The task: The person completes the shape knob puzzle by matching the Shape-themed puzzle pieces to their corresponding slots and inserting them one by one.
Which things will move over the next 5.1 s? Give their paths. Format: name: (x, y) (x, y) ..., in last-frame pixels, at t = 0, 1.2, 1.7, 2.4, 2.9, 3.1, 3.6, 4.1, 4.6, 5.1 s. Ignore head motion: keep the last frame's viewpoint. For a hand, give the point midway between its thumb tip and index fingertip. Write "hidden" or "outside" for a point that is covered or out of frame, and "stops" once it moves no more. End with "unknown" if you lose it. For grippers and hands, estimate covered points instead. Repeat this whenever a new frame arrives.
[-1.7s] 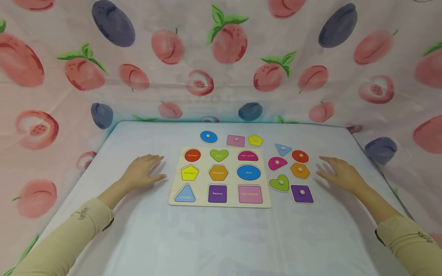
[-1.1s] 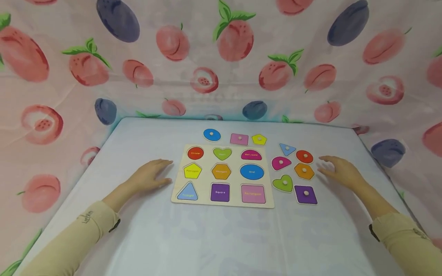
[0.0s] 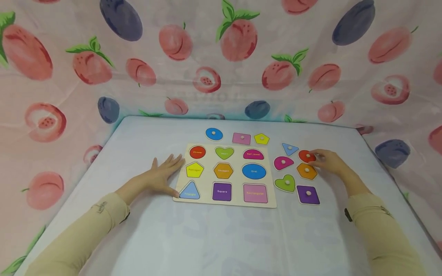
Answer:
red circle puzzle piece: (307, 156) (306, 156) (306, 156) (294, 151) (278, 149) (272, 148) (261, 142) (243, 141) (225, 142) (211, 144)
right hand: (309, 158) (308, 156) (309, 156) (295, 151) (279, 147) (274, 146) (262, 141) (245, 141) (226, 142) (213, 145)

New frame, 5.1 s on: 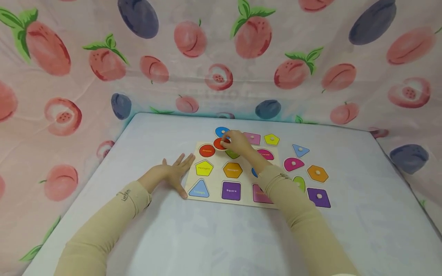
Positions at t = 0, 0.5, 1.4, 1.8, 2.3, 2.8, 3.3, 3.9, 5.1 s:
red circle puzzle piece: (221, 143) (207, 148) stops
right hand: (223, 144) (209, 148) (208, 149) (208, 150) (210, 151) (211, 150) (215, 151) (219, 157) (247, 178)

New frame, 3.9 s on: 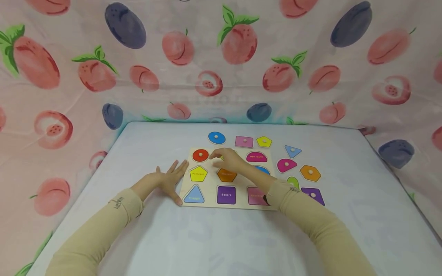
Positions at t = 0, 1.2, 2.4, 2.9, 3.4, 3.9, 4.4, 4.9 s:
right hand: (212, 162) (239, 181) (284, 185) (292, 184) (291, 184) (290, 185) (290, 183) (290, 180)

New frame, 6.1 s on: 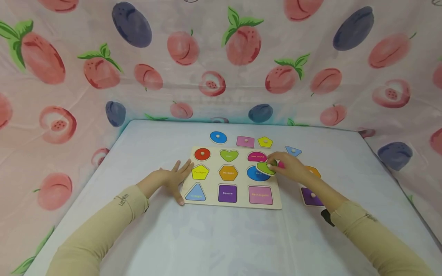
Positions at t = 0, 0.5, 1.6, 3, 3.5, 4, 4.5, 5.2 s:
green heart puzzle piece: (266, 168) (254, 158) (231, 153) stops
right hand: (268, 166) (257, 158) (234, 151) (230, 154) (234, 151) (274, 154) (280, 165) (282, 166)

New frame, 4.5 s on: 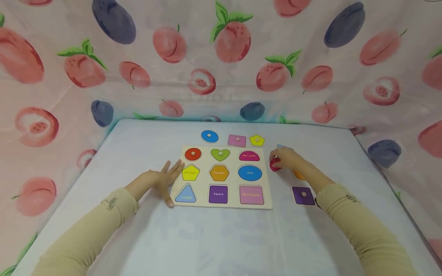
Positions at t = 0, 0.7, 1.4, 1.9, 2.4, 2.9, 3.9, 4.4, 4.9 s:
magenta semicircle puzzle piece: (276, 164) (277, 165) (276, 166) (277, 163) (261, 154) (252, 153) (248, 156) stops
right hand: (272, 164) (274, 165) (277, 166) (278, 163) (263, 155) (254, 154) (249, 156) stops

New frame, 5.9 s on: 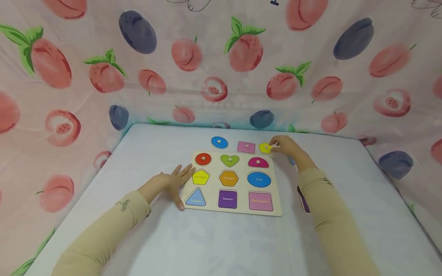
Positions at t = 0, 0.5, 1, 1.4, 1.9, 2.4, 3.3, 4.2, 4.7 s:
yellow pentagon puzzle piece: (266, 148) (266, 148) (265, 148) (265, 148) (265, 148) (266, 149) (255, 154) (235, 163) (223, 166)
right hand: (271, 147) (268, 142) (270, 148) (269, 147) (268, 148) (269, 147) (257, 154) (237, 163) (224, 166)

